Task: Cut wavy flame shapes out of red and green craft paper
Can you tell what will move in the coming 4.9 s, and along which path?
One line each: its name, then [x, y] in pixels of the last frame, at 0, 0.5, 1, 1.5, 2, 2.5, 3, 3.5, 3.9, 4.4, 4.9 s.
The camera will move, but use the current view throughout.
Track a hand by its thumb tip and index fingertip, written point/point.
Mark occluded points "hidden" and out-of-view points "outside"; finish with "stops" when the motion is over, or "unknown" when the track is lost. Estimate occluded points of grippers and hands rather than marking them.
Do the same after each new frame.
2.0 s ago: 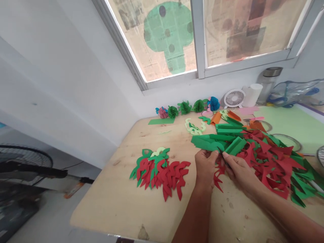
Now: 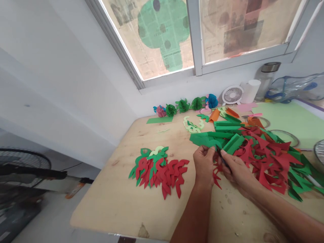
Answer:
left hand: [216, 145]/[214, 150] [216, 146]/[214, 150] [214, 146]/[210, 150] [213, 146]/[209, 151] [212, 146]/[208, 150] [212, 147]/[206, 150] [213, 148]/[207, 151] [215, 150]/[209, 153] [215, 149]/[208, 152] [214, 149]/[208, 152] [216, 148]/[211, 151]

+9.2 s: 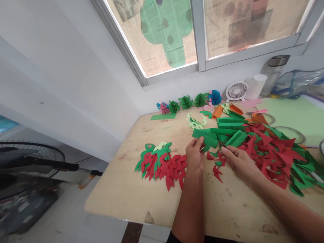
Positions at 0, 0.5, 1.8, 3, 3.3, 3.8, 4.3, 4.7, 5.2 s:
curvy-cut green paper piece: [210, 142] [216, 144] [217, 137] [222, 139] [222, 139] [222, 139] [223, 140] [222, 139] [219, 139]
left hand: [206, 137]/[203, 142] [216, 141]/[208, 144] [209, 139]/[203, 141] [218, 141]/[212, 144] [218, 141]/[213, 144] [217, 141]/[213, 145] [215, 140]/[212, 145] [215, 140]/[212, 144] [211, 140]/[209, 144]
right hand: [219, 148]/[220, 157] [221, 148]/[226, 154] [227, 143]/[225, 154] [223, 145]/[229, 162] [223, 145]/[229, 161] [223, 145]/[226, 159] [222, 145]/[227, 160] [222, 146]/[229, 161] [220, 147]/[225, 160]

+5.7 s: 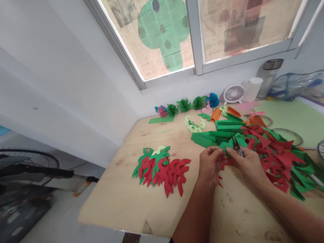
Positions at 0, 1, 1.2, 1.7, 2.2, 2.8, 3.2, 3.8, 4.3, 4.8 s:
small dark scissors: [237, 146] [222, 153] [222, 153] [222, 152] [222, 152] [222, 152] [221, 151] [222, 151] [222, 151] [232, 145]
curvy-cut green paper piece: [226, 146] [212, 137] [212, 137] [213, 137] [212, 137] [214, 138] [214, 139] [214, 139] [215, 140] [218, 140]
left hand: [224, 149]/[219, 150] [213, 143]/[210, 146] [213, 144]/[211, 147] [214, 143]/[212, 147] [214, 143]/[212, 146] [215, 144]/[212, 147] [214, 144]/[211, 147] [216, 144]/[213, 148] stops
right hand: [226, 148]/[231, 155] [221, 149]/[220, 162] [221, 149]/[222, 163] [221, 149]/[228, 165] [221, 149]/[223, 164] [221, 149]/[224, 164] [221, 150]/[226, 165] [221, 150]/[229, 164] [220, 150]/[228, 164] [224, 148]/[226, 153]

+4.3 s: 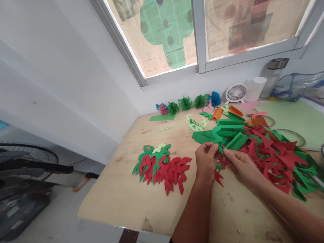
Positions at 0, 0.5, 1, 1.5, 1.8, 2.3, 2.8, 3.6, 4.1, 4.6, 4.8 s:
small dark scissors: [224, 151] [235, 145] [234, 147] [239, 145] [238, 147] [233, 149] stops
curvy-cut green paper piece: [218, 139] [221, 140] [224, 144] [222, 143] [221, 143] [220, 143] [221, 143] [222, 140] stops
green paper strip: [202, 136] [202, 136] [202, 136] [202, 136] [202, 136] [202, 136] [202, 136] [210, 138] [207, 138] stops
left hand: [219, 144]/[215, 147] [220, 145]/[216, 148] [220, 145]/[216, 149] [216, 146]/[211, 138] [209, 146]/[210, 140] [176, 162]/[178, 157] [175, 162]/[178, 162] [203, 145]/[206, 138] [202, 146]/[201, 140] [199, 148]/[199, 143] [198, 147]/[199, 142]
right hand: [223, 149]/[229, 163] [227, 147]/[228, 153] [225, 152]/[229, 157] [230, 148]/[228, 150] [228, 149]/[233, 157] [224, 152]/[225, 157] [225, 152]/[229, 159] [226, 151]/[224, 154] [226, 151]/[225, 156] [225, 151]/[226, 156] [225, 151]/[228, 157]

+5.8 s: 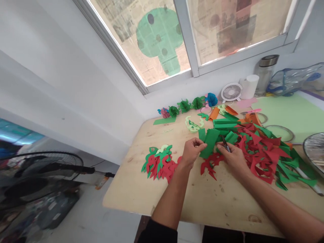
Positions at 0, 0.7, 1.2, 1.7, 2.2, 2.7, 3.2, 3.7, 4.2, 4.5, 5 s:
small dark scissors: [226, 144] [228, 143] [235, 141] [235, 141] [236, 140] [243, 138] [237, 138] [228, 149] [220, 152] stops
green paper strip: [210, 143] [215, 145] [219, 144] [221, 144] [221, 152] [226, 143] [216, 136] [206, 135] [204, 136] stops
green paper rectangle: [202, 136] [207, 143] [193, 144] stops
left hand: [208, 144]/[204, 146] [205, 143]/[204, 141] [212, 153]/[212, 155] [218, 160]/[215, 164] [215, 167]/[211, 169] [202, 148]/[201, 147] [211, 139]/[209, 143] [212, 136]/[212, 139] stops
right hand: [217, 145]/[217, 147] [219, 144]/[223, 149] [223, 141]/[229, 148] [225, 140]/[229, 144] [226, 138]/[232, 148] [233, 135]/[240, 144] [226, 139]/[232, 144] [224, 139]/[222, 145] [218, 143]/[220, 160] stops

